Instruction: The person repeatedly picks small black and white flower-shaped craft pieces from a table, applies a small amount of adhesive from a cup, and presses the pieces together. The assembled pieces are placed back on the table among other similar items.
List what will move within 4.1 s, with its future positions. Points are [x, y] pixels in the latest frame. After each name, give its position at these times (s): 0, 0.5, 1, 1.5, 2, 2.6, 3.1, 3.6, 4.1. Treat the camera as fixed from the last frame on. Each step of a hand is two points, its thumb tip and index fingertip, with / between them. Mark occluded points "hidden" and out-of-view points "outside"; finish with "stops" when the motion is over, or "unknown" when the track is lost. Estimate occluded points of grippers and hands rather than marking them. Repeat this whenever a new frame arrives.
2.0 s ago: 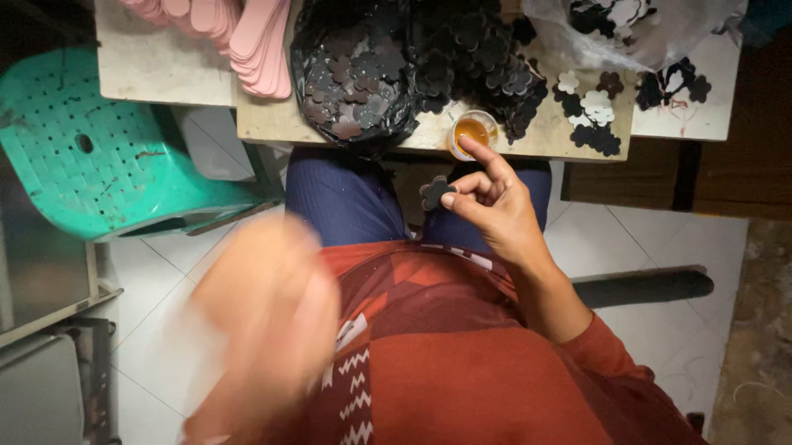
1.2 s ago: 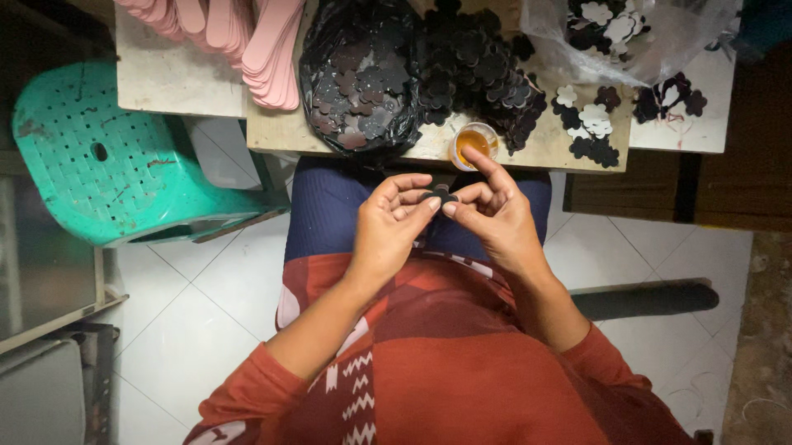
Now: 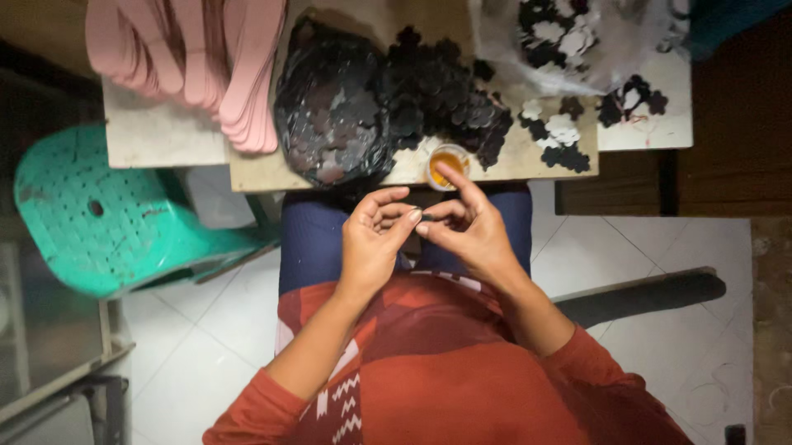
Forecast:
dark flower-shaped piece: [423, 216] [499, 123] hidden hidden hidden hidden hidden hidden hidden
black-and-white flower piece: hidden hidden hidden hidden hidden [551, 160] [503, 196] [419, 216] [423, 215]
black-and-white flower piece: hidden hidden hidden hidden [543, 145] [519, 156] [527, 162] stops
left hand: [414, 214]/[406, 192] [399, 199]/[411, 214] [406, 201]/[412, 214] [418, 205]/[424, 193] [420, 206]/[427, 196] [420, 213]/[429, 229] [465, 219]/[459, 188] [416, 205]/[419, 192] [412, 217]/[410, 185]
right hand: [424, 230]/[442, 169] [502, 126]/[539, 81] [536, 125]/[583, 88] [578, 109]/[634, 79] [552, 134]/[599, 102] [533, 157]/[574, 114] [509, 205]/[553, 194] [472, 221]/[461, 198] [450, 232]/[437, 217]

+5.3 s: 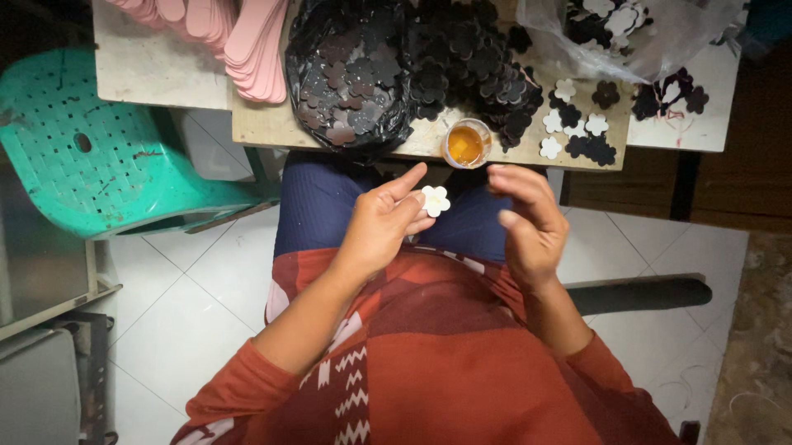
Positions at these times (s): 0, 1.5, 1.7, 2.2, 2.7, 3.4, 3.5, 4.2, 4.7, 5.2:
black-and-white flower piece: [434, 200] [428, 193] [424, 193] [407, 176] [431, 182] [407, 139] [390, 124] [364, 68] [381, 97] [386, 104]
brown flower piece: hidden hidden hidden [308, 72] [331, 80] [356, 105] [351, 106] [357, 104] [350, 112] [366, 124]
left hand: [420, 196]/[424, 167] [323, 52]/[306, 48] [323, 57]/[313, 50] [295, 50]/[294, 48] [322, 56]/[324, 59] [350, 79]/[348, 82] [340, 78]/[342, 67] [351, 99]/[343, 84] [330, 92]/[341, 87] [361, 122]/[367, 103]
right hand: [504, 214]/[498, 181] [443, 201]/[459, 157] [439, 200]/[455, 158] [421, 182]/[434, 137] [443, 193]/[460, 150] [417, 147]/[435, 100] [401, 127]/[420, 78] [371, 66]/outside [387, 101]/[406, 58] [400, 109]/[414, 63]

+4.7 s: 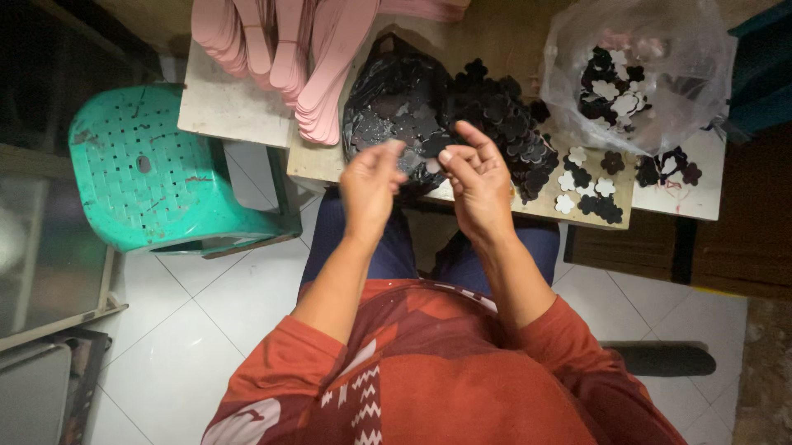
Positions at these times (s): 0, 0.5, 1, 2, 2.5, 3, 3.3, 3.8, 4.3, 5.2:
black-and-white flower piece: [437, 147] [440, 153] [447, 181] [446, 217] [439, 209] [439, 210] [441, 209] [435, 209] [440, 220] [441, 219]
brown flower piece: [407, 157] [421, 168] [422, 177] [434, 214] [435, 206] [437, 208] [440, 208] [435, 209] [440, 220] [441, 219]
left hand: [395, 140]/[401, 137] [418, 165]/[423, 151] [414, 183]/[417, 156] [419, 209]/[420, 176] [417, 209]/[413, 175] [418, 211]/[416, 177] [434, 217]/[417, 176] [426, 212]/[415, 180] [429, 211]/[415, 177] [440, 221]/[433, 197]
right hand: [444, 150]/[460, 119] [454, 158]/[465, 124] [461, 188]/[470, 152] [465, 220]/[472, 176] [460, 213]/[471, 179] [459, 213]/[471, 179] [457, 213]/[470, 179] [455, 219]/[466, 180] [451, 225]/[459, 185] [450, 229]/[460, 191]

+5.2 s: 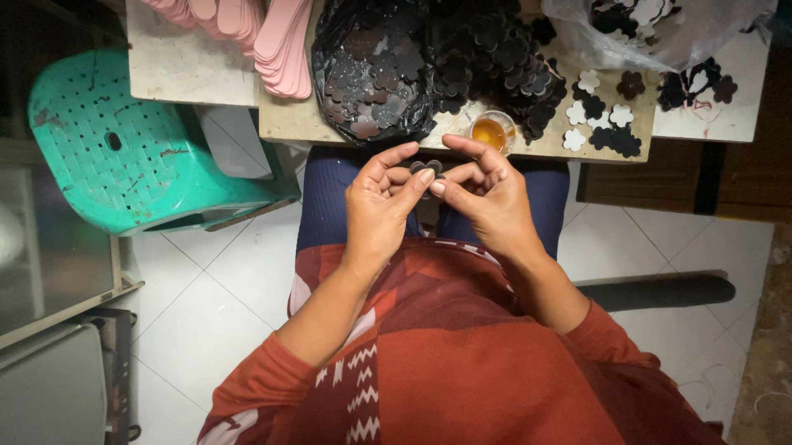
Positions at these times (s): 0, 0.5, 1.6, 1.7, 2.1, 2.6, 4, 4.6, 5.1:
black-and-white flower piece: [427, 174] [433, 183] [443, 164] [448, 147] [500, 48] hidden hidden hidden hidden
brown flower piece: [427, 174] [433, 183] [443, 164] [448, 147] [500, 48] hidden hidden hidden hidden
black-and-white flower piece: [574, 140] [574, 140] [574, 140] [574, 140] [574, 140] [574, 140] [434, 160] [452, 185] [425, 183]
left hand: [426, 176]/[416, 149] [417, 172]/[420, 146] [440, 158]/[436, 140] [448, 137]/[444, 121] [508, 40]/[495, 10] [502, 47]/[488, 53] [452, 157]/[442, 129] [465, 181]/[459, 185] [437, 171]/[441, 162]
right hand: [437, 186]/[447, 139] [447, 188]/[465, 184] [495, 191]/[507, 154] [512, 204]/[544, 154] [588, 176]/[599, 152] [604, 125]/[676, 83] outside [502, 174]/[532, 124] [472, 162]/[495, 133]

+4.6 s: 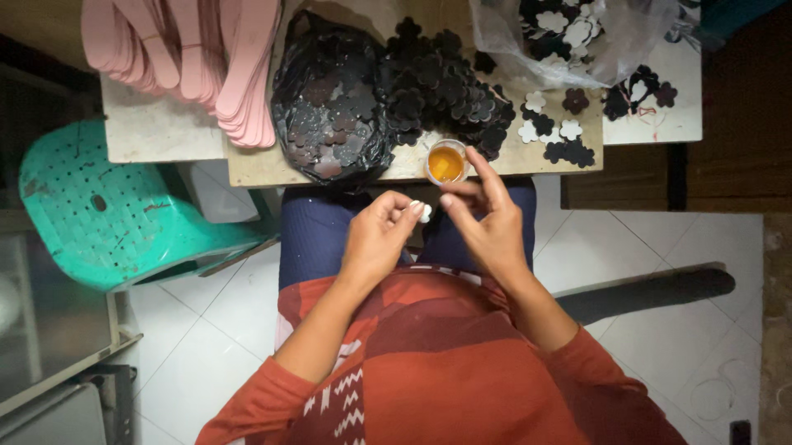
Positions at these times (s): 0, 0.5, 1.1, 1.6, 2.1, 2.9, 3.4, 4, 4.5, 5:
black-and-white flower piece: [421, 211] [395, 211] [389, 205] [410, 200] [415, 205] [415, 208] [425, 194] [432, 197] stops
left hand: [418, 210]/[414, 214] [391, 203]/[396, 194] [388, 193]/[390, 185] [396, 200]/[396, 171] [399, 205]/[395, 173] [394, 205]/[399, 178] [315, 168]/[300, 165] [356, 115]/[351, 73] [310, 126]/[309, 96] [309, 146]/[305, 137]
right hand: [447, 201]/[469, 153] [422, 192]/[440, 164] [437, 199]/[459, 181] [442, 218]/[437, 202] [430, 218]/[413, 201] [424, 208]/[420, 186] [429, 201]/[436, 165] [436, 203]/[445, 166] stops

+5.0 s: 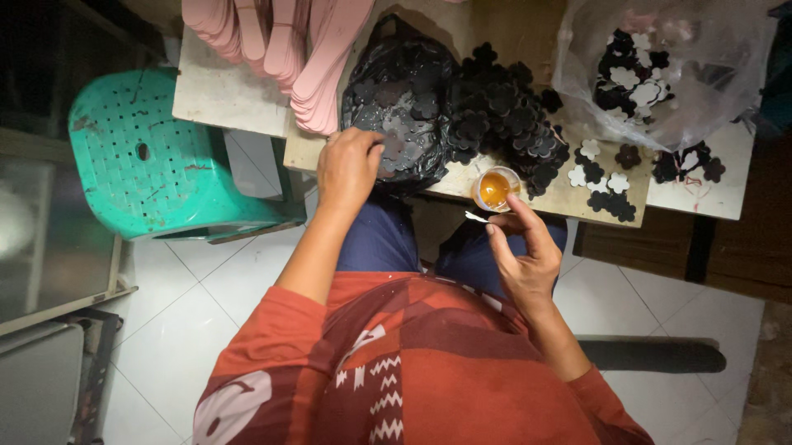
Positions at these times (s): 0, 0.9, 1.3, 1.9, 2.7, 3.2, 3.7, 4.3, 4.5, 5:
black-and-white flower piece: [476, 218] [476, 215] [460, 201] [472, 225] [454, 239] [446, 233] [442, 229] stops
brown flower piece: hidden [380, 121] [374, 126] [418, 204] [437, 234] [439, 229] [439, 225] [441, 222] [443, 223] [447, 226]
left hand: [382, 145]/[380, 136] [385, 114]/[380, 110] [372, 106]/[364, 103] [410, 184]/[408, 187] [419, 213]/[437, 197] [420, 211]/[436, 192] [422, 212]/[436, 191] [439, 220]/[433, 188] [442, 221]/[438, 189] [441, 226]/[431, 196]
right hand: [493, 227]/[513, 195] [490, 227]/[513, 192] [473, 213]/[496, 176] [474, 215]/[492, 175] [475, 242]/[485, 193] [467, 237]/[481, 192] [462, 234]/[479, 191] [467, 227]/[484, 186] [459, 229]/[476, 188] [459, 233]/[481, 188]

